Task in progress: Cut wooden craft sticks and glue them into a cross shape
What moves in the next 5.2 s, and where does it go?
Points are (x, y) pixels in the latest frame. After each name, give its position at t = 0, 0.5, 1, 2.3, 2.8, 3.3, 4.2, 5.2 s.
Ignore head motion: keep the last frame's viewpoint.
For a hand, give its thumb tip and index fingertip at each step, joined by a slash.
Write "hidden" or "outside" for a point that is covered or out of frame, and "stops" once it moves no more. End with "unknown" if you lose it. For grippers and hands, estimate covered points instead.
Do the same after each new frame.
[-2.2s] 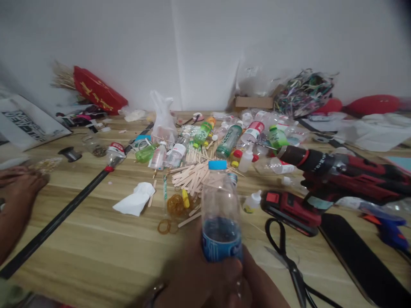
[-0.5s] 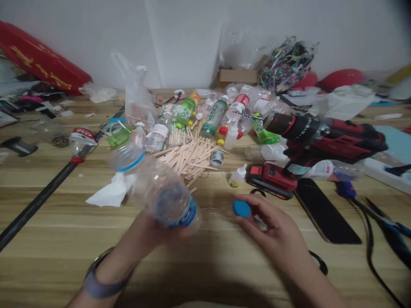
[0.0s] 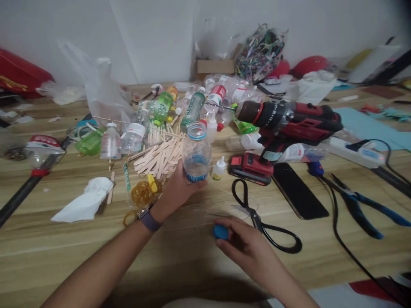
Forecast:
clear plastic bottle with blue label: (196, 157) (197, 158) (197, 158) (197, 158) (197, 158) (197, 158) (197, 158) (218, 144)
blue bottle cap: (221, 232) (209, 232) (209, 242) (198, 201) stops
black-handled scissors: (257, 221) (257, 221) (257, 221) (241, 202) (243, 204) stops
thin wooden skewer: hidden hidden hidden hidden hidden (186, 126) (156, 189) (152, 220)
small white glue bottle: (219, 169) (219, 169) (219, 169) (219, 169) (219, 169) (219, 169) (220, 141) hidden
left hand: (207, 181)/(195, 163) (202, 224)/(204, 214) (213, 247)/(219, 228) (200, 211)/(201, 201) (178, 136)/(178, 129) (176, 130)/(175, 124) (173, 173)/(168, 174) (168, 204)/(162, 209)
right hand: (220, 239)/(212, 227) (207, 240)/(201, 222) (210, 250)/(204, 229) (244, 204)/(244, 202) unknown

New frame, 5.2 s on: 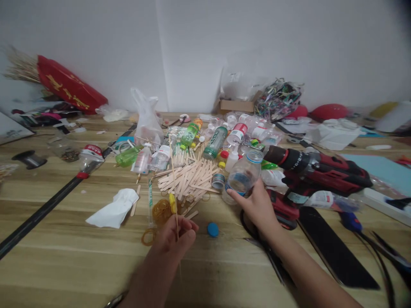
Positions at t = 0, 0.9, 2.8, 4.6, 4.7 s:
black-handled scissors: (270, 254) (270, 254) hidden (262, 269) (241, 269)
thin wooden skewer: (178, 241) (185, 244) hidden (159, 253) (159, 253)
flat wooden craft stick: (190, 216) (190, 216) (188, 211) (226, 273) (218, 275)
left hand: (194, 228)/(187, 231) (172, 256)/(173, 273) (173, 226)/(176, 232) outside/(215, 302) outside/(217, 301)
right hand: (229, 187)/(243, 171) (248, 225)/(245, 208) unknown

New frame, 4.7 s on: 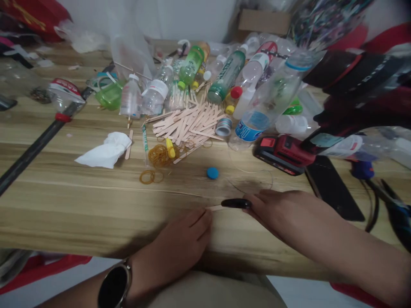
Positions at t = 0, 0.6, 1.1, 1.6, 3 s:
black-handled scissors: (240, 204) (226, 202) (220, 210) hidden (230, 194)
left hand: (204, 232)/(212, 224) (204, 234)/(212, 223) (197, 236)/(204, 227) (200, 235)/(203, 225) (208, 235)/(218, 221)
right hand: (254, 207)/(249, 208) (254, 205)/(242, 209) (250, 209)/(238, 211) unknown

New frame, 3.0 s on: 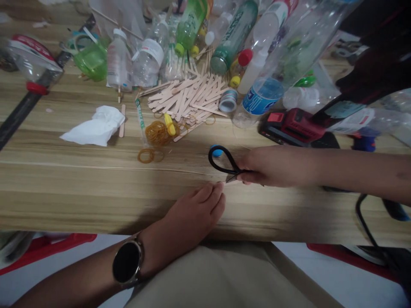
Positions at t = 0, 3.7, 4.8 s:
black-handled scissors: (235, 170) hidden (266, 202)
flat wooden craft stick: (225, 183) (216, 186) (233, 182)
left hand: (212, 210)/(222, 197) (177, 169)/(178, 175) (234, 183)/(218, 203)

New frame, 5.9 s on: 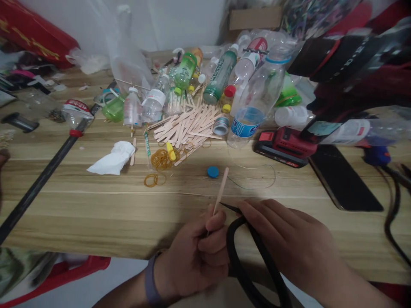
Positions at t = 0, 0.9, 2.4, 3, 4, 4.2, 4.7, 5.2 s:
black-handled scissors: (249, 226) (251, 227) (272, 212) (269, 217) (256, 197) (263, 236) (275, 221) (262, 198)
flat wooden craft stick: (219, 198) (221, 199) (232, 211) (224, 202) (231, 209) (235, 217) (231, 200) (224, 193)
left hand: (223, 215)/(207, 230) (227, 219)/(210, 232) (228, 214)/(220, 243) (226, 209)/(213, 235) (228, 207)/(210, 227) (231, 216)/(216, 249) (230, 207)/(214, 234) (227, 204)/(213, 229)
right hand: (264, 214)/(237, 207) (271, 219)/(241, 210) (246, 222)/(241, 234) (240, 214)/(233, 221) (234, 215)/(240, 239) (251, 222)/(235, 220) (245, 212)/(236, 218) (235, 208)/(234, 222)

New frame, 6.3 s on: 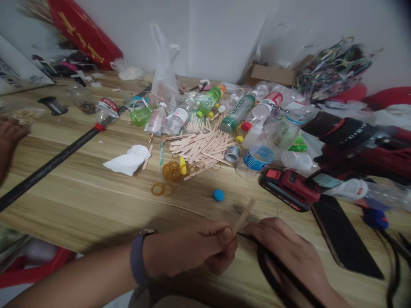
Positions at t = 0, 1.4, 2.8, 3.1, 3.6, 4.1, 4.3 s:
black-handled scissors: (266, 254) (264, 250) (255, 236) (264, 229) (254, 232) (254, 235) (262, 246)
left hand: (239, 232)/(226, 258) (242, 226)/(228, 251) (242, 225)/(226, 249) (237, 224)/(224, 250) (235, 224)/(222, 249) (239, 227)/(222, 250) (237, 220)/(222, 247)
right hand: (255, 241)/(241, 241) (252, 236)/(242, 237) (239, 231)/(240, 259) (239, 233)/(237, 250) (238, 232)/(238, 259) (238, 234)/(239, 263) (247, 229)/(238, 234)

